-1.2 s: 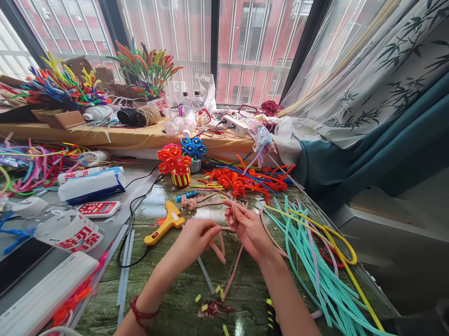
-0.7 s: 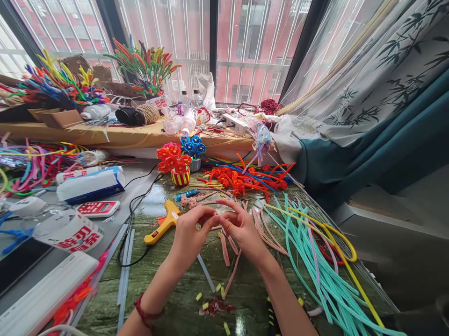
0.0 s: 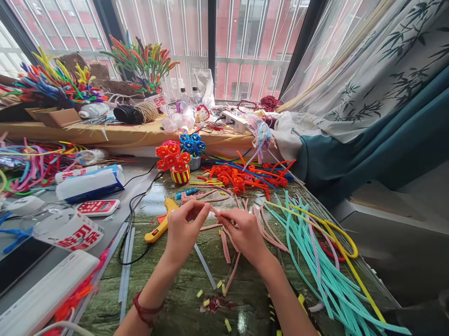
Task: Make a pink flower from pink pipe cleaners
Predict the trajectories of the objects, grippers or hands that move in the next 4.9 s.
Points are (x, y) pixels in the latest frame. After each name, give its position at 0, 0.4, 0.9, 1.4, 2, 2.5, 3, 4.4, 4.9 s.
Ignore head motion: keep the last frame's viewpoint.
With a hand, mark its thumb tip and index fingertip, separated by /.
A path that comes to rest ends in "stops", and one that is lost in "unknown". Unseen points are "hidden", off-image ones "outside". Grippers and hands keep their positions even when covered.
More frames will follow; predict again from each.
bundle of short pink pipe cleaners: (214, 211) (212, 213) (214, 214) (213, 215) (234, 204) (227, 209) (224, 222) (225, 218) (228, 220)
short pink pipe cleaner pieces: (225, 246) (225, 246) (225, 246) (225, 246) (226, 250) (221, 237) hidden hidden hidden
left hand: (212, 208)/(211, 211) (215, 211)/(214, 215) (214, 208)/(215, 214) (212, 207)/(216, 216) (225, 239)/(219, 244) (226, 224)/(222, 238) (221, 218)/(221, 225) (219, 224)/(224, 224) (224, 225)/(229, 226)
right hand: (218, 218)/(214, 220) (215, 220)/(211, 226) (221, 219)/(216, 229) (218, 219)/(214, 228) (232, 205)/(230, 207) (225, 211)/(225, 214) (220, 218)/(219, 216) (227, 212)/(223, 212) (228, 213)/(221, 215)

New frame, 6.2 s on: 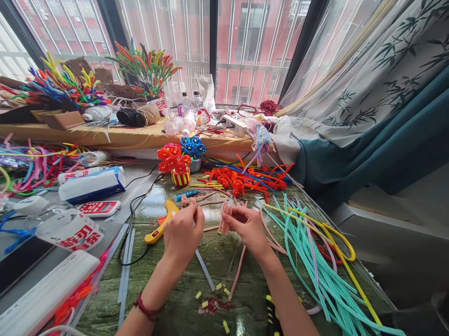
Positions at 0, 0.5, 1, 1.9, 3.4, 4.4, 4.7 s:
bundle of short pink pipe cleaners: (224, 219) (223, 221) (221, 222) (225, 219) (229, 209) (228, 212) (227, 215)
left hand: (199, 210)/(198, 223) (188, 201)/(191, 208) (218, 216)/(220, 218) (220, 220)/(222, 221) (198, 208)/(206, 206) (215, 222)/(218, 223) (223, 223)/(223, 231)
right hand: (222, 215)/(221, 217) (220, 216)/(221, 220) (216, 221)/(218, 225) (224, 215)/(226, 218) (232, 207)/(231, 210) (230, 209)/(228, 212) (226, 212)/(224, 215)

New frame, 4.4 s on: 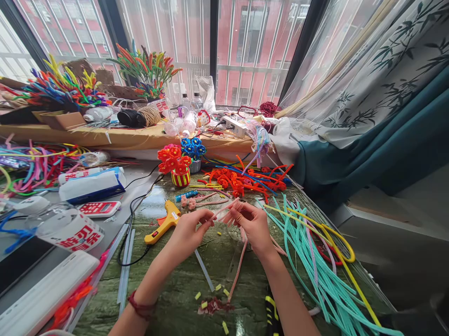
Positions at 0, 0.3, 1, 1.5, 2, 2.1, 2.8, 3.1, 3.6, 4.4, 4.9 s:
bundle of short pink pipe cleaners: (228, 213) (227, 216) (224, 223) (225, 229) (222, 231) (222, 231) (222, 227) (222, 221) (220, 216) (224, 213) (226, 213)
left hand: (215, 223)/(218, 224) (223, 224)/(223, 231) (211, 212)/(211, 218) (211, 214)/(212, 220) (209, 211)/(211, 220) (209, 211)/(210, 220) (213, 215)/(213, 223) (215, 218)/(215, 225) (218, 218)/(216, 231) (220, 223)/(227, 216) (220, 226)/(228, 219)
right hand: (230, 210)/(228, 213) (226, 212)/(224, 216) (223, 219)/(222, 224) (219, 223)/(227, 233) (219, 224)/(219, 233) (220, 224)/(219, 233) (220, 216)/(221, 230) (222, 214)/(219, 223) (220, 218)/(218, 213) (225, 218)/(222, 211) (231, 219)/(224, 213)

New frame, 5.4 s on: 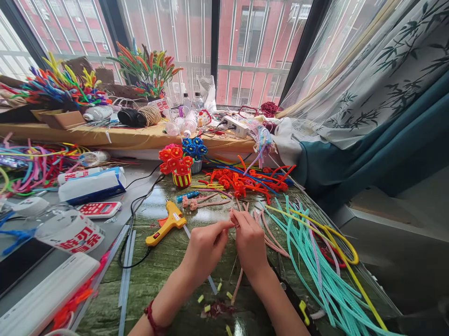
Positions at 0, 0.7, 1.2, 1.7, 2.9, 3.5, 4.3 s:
bundle of short pink pipe cleaners: (232, 217) (228, 218) (228, 222) (226, 223) (229, 228) stops
left hand: (225, 230)/(236, 228) (223, 227)/(230, 210) (226, 228)/(228, 219) (225, 226)/(225, 222) (231, 228)/(229, 239) (226, 229)/(226, 233) (225, 225)/(227, 228)
right hand: (235, 218)/(228, 212) (233, 221)/(225, 224) (234, 225)/(225, 232) (234, 225)/(223, 230) (236, 227)/(222, 230) (233, 228)/(228, 237) (234, 227)/(225, 234)

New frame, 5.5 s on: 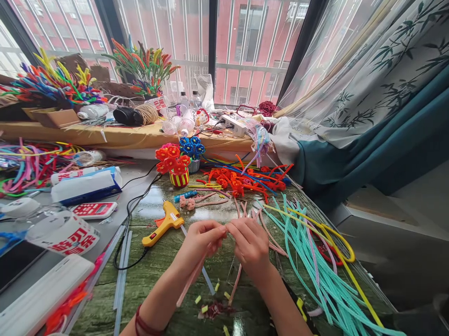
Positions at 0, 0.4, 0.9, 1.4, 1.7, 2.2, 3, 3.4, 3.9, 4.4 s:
bundle of short pink pipe cleaners: (228, 228) (228, 210) (236, 212) (238, 215) (242, 215) (243, 219) (239, 219) (239, 220) (234, 210) (229, 209)
long pink pipe cleaner: (197, 269) hidden hidden hidden hidden (209, 260) hidden hidden (210, 252) (225, 254)
left hand: (231, 226)/(224, 239) (218, 222)/(222, 226) (223, 233)/(229, 230) (227, 231)/(231, 240) (231, 227)/(232, 237) (232, 229)/(229, 238) (227, 224)/(228, 234) (231, 227)/(231, 235) (230, 222)/(232, 229) (228, 218)/(227, 212)
right hand: (238, 231)/(222, 228) (236, 210)/(245, 206) (231, 216)/(228, 229) (230, 219)/(229, 231) (232, 220)/(232, 228) (230, 224)/(233, 231) (228, 220)/(228, 224) (228, 224)/(232, 232) (225, 220)/(222, 217) (219, 224)/(220, 231)

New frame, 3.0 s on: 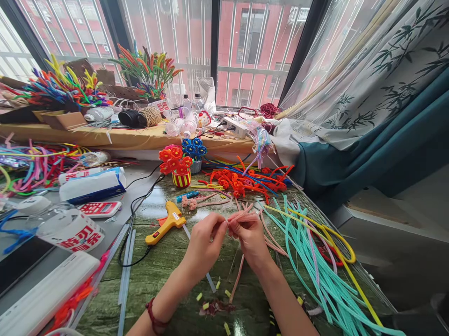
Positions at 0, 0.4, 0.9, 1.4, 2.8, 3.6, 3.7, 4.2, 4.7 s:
bundle of short pink pipe cleaners: (240, 218) (240, 220) (234, 209) (230, 208) (216, 213) (226, 211) (227, 211) (227, 211) (226, 216)
long pink pipe cleaner: hidden hidden (212, 249) (226, 252) (223, 246) (219, 246) (220, 239) (224, 242) (225, 242)
left hand: (228, 223)/(229, 233) (232, 226)/(232, 234) (231, 221)/(233, 228) (229, 217)/(228, 212) (218, 218)/(217, 223) (217, 219)/(213, 225) (216, 217)/(213, 224) (219, 228)/(227, 222) (221, 226)/(224, 220)
right hand: (229, 219)/(229, 223) (229, 223)/(232, 230) (226, 219)/(223, 216) (220, 223)/(221, 230) (218, 223)/(213, 226) (224, 217)/(224, 223) (225, 217)/(224, 223) (228, 220)/(226, 229) (228, 220)/(224, 227)

